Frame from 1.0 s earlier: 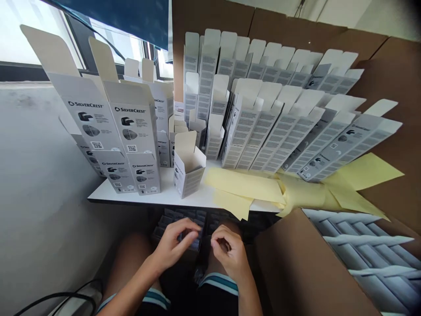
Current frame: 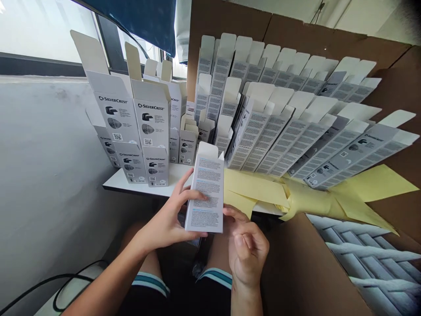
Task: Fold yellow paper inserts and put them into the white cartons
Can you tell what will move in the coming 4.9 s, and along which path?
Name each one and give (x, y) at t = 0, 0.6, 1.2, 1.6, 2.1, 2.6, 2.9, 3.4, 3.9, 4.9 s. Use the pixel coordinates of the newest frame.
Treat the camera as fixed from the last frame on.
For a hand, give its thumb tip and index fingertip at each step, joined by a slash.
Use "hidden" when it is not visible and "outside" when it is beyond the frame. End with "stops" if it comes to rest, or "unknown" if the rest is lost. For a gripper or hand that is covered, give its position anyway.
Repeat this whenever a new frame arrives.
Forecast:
white SilverCrest carton: (206, 193) (201, 190) (201, 190) (200, 188) (198, 186) (202, 195) (205, 181) (224, 155) (223, 145) (224, 146)
left hand: (206, 235)/(206, 201) (206, 232)/(203, 197) (205, 229)/(203, 193) (203, 226)/(203, 192) (198, 222)/(199, 191) (197, 231)/(202, 199) (198, 207)/(205, 196) (203, 187)/(202, 168) (204, 193)/(206, 184) (205, 193)/(207, 186)
right hand: (239, 233)/(235, 240) (220, 224)/(215, 223) (214, 227)/(206, 226) (207, 230)/(200, 225) (208, 250)/(198, 246) (204, 228)/(198, 226) (209, 211)/(224, 177) (215, 163)/(236, 155) (213, 156)/(231, 155) (192, 143)/(194, 136)

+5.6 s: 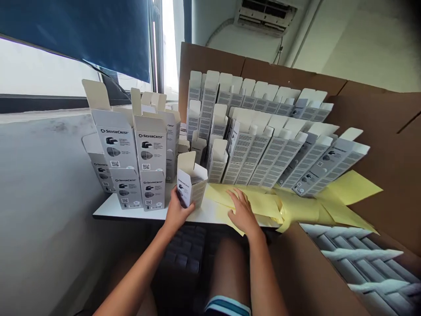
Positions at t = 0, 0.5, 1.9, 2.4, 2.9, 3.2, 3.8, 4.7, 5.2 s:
yellow paper sheet: (249, 201) (249, 201) (265, 202) (263, 266) (218, 251) (225, 250) (233, 259) (229, 264) (230, 261)
left hand: (193, 202)/(180, 187) (194, 204)/(179, 188) (195, 205)/(175, 183) (206, 243)/(202, 230) (211, 243)/(203, 253) (210, 245)/(208, 232) (217, 263)/(218, 263) (215, 274)/(213, 284) (215, 280)/(216, 281)
right hand: (230, 210)/(224, 191) (244, 219)/(236, 206) (284, 208)/(284, 205) (251, 231)/(222, 236) unknown

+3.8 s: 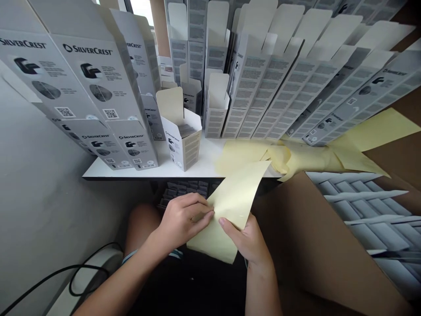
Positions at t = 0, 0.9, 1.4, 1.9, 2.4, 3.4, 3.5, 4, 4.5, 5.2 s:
white SilverCrest carton: (182, 138) (182, 138) (182, 138) (182, 138) (182, 138) (182, 138) (182, 138) (182, 138) (182, 138) (201, 160)
yellow paper sheet: (228, 212) (224, 218) (225, 215) (218, 228) (218, 220) (258, 160) stops
left hand: (213, 213)/(214, 213) (211, 222)/(210, 229) (211, 227)/(213, 227) (208, 227)/(207, 233) (206, 224)/(208, 227) (202, 207)/(202, 216) (204, 203)/(203, 211) (206, 199)/(208, 202) (192, 179)/(173, 159) (211, 205)/(200, 159)
right hand: (220, 218)/(217, 209) (220, 227)/(216, 223) (218, 227)/(214, 223) (216, 229)/(212, 223) (216, 228)/(210, 223) (253, 185)/(253, 201) (238, 200)/(233, 203) (214, 202)/(213, 194) (230, 195)/(231, 205) (226, 207)/(222, 199)

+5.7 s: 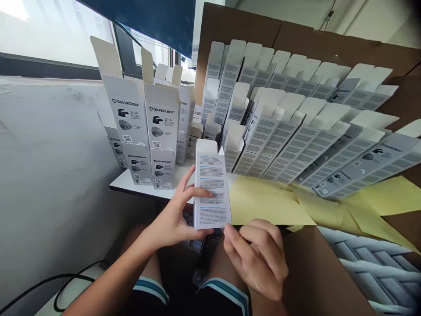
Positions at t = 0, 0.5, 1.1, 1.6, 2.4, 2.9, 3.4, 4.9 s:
white SilverCrest carton: (232, 151) (232, 151) (232, 151) (232, 151) (226, 147) (229, 139) (230, 152) (225, 153)
white SilverCrest carton: (212, 190) (208, 188) (208, 189) (213, 194) (271, 144) (259, 89) (236, 109) (236, 110)
left hand: (212, 231)/(212, 198) (208, 230)/(209, 198) (204, 228)/(208, 198) (209, 234)/(212, 210) (225, 175)/(218, 158) (232, 162)/(232, 152) (232, 168)/(230, 164) (231, 168)/(232, 164)
right hand: (230, 228)/(225, 227) (219, 235)/(212, 231) (227, 237)/(218, 236) (218, 230)/(215, 221) (257, 151)/(286, 142) (250, 96)/(283, 83) (232, 110)/(252, 96) (227, 118)/(256, 106)

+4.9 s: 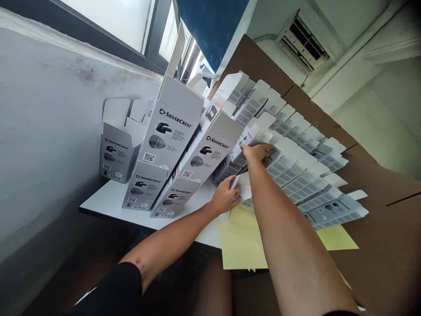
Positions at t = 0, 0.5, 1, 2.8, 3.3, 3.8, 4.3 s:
white SilverCrest carton: (210, 151) (210, 151) (210, 151) (210, 151) (213, 147) (267, 212) (217, 204)

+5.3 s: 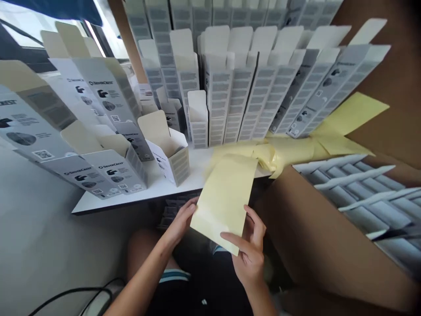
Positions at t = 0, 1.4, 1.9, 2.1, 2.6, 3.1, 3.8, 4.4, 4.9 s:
yellow paper sheet: (224, 202) (203, 242) (214, 233) (219, 240) (218, 239) (173, 266) (171, 257) (184, 265) (183, 269)
left hand: (195, 206)/(202, 202) (193, 226)/(196, 224) (200, 253)/(203, 239) (198, 267)/(204, 257) (186, 257)/(191, 258) (174, 268)/(183, 262) (184, 251)/(186, 248) (193, 257)/(195, 256) (192, 254)/(194, 254)
right hand: (228, 237)/(219, 240) (216, 246)/(214, 254) (232, 229)/(229, 227) (240, 226)/(238, 221) (244, 226)/(248, 218) (195, 275)/(193, 279) (194, 253)/(206, 269) (199, 256)/(211, 268) (196, 255)/(211, 267)

